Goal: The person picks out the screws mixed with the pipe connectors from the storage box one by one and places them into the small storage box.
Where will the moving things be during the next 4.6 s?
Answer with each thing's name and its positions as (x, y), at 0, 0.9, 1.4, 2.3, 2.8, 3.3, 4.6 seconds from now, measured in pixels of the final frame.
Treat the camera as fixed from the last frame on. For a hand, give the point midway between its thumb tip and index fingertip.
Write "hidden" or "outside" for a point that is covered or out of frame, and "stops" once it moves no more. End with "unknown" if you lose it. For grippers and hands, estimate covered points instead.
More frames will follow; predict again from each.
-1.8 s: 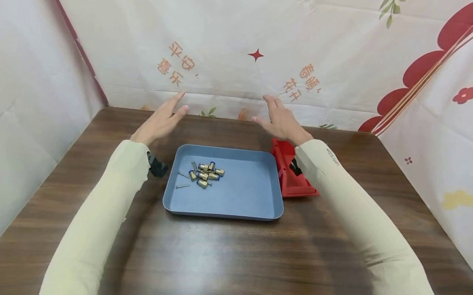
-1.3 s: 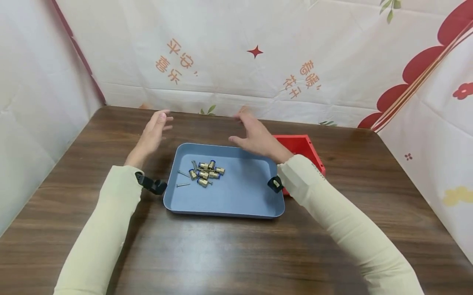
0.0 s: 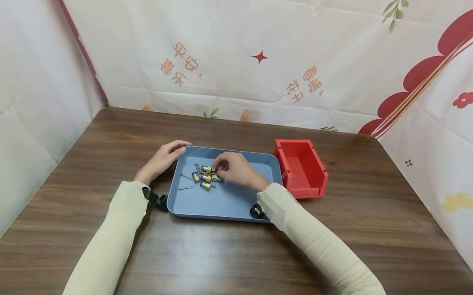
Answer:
thin metal screw: hidden hidden hidden hidden hidden (210, 172) (233, 157)
right hand: (223, 171) (224, 175) (221, 175) (220, 175) (222, 175) (220, 172) (243, 158)

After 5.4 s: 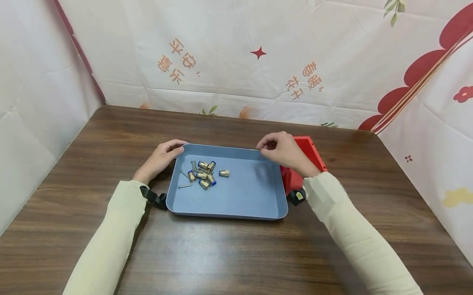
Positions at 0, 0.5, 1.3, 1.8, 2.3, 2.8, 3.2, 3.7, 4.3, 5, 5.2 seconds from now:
thin metal screw: (256, 149) (280, 149) (292, 154) hidden hidden hidden hidden hidden hidden hidden hidden
right hand: (268, 150) (292, 151) (303, 155) (301, 154) (281, 143) (252, 150) (236, 159) (222, 170) (218, 172) stops

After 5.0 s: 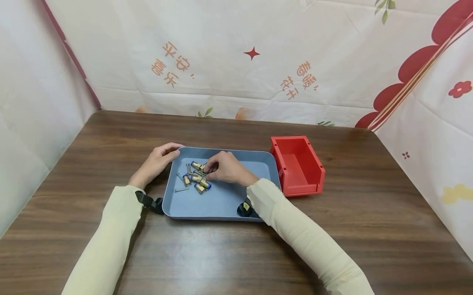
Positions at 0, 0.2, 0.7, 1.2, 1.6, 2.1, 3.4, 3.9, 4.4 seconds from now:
thin metal screw: hidden hidden (207, 173) (206, 173) (206, 170) (215, 167) (265, 147) (281, 149) (291, 151)
right hand: (213, 176) (214, 175) (218, 175) (219, 175) (218, 171) (226, 168) (277, 147) (294, 149) (303, 151)

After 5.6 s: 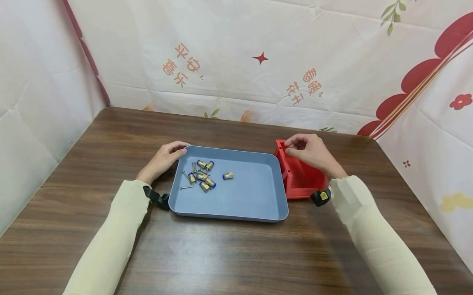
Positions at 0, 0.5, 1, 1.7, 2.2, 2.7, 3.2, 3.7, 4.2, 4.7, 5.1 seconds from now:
right hand: (294, 149) (267, 151) (240, 158) (218, 172) (215, 171) (217, 173) stops

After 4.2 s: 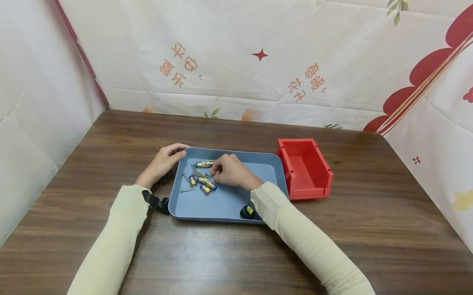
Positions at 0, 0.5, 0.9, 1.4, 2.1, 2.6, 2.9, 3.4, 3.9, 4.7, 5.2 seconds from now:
thin metal screw: (209, 175) (210, 175) (208, 173) (209, 169) (218, 168) (224, 167) (225, 168) (225, 167) (237, 165) (250, 156) (262, 153)
right hand: (221, 176) (221, 175) (219, 173) (221, 170) (229, 167) (236, 167) (236, 169) (236, 167) (247, 165) (260, 156) (274, 152)

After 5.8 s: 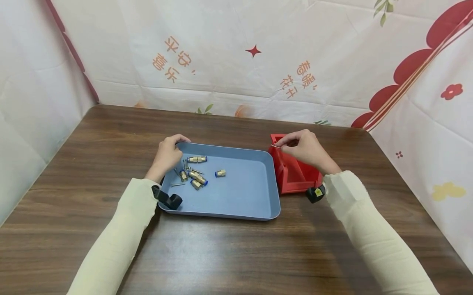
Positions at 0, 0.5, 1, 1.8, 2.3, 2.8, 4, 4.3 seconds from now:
thin metal screw: (276, 147) (285, 147) (290, 148) (290, 149) hidden hidden hidden hidden
right hand: (287, 147) (298, 148) (302, 149) (301, 150) (299, 149) (277, 140) (215, 156) (209, 161)

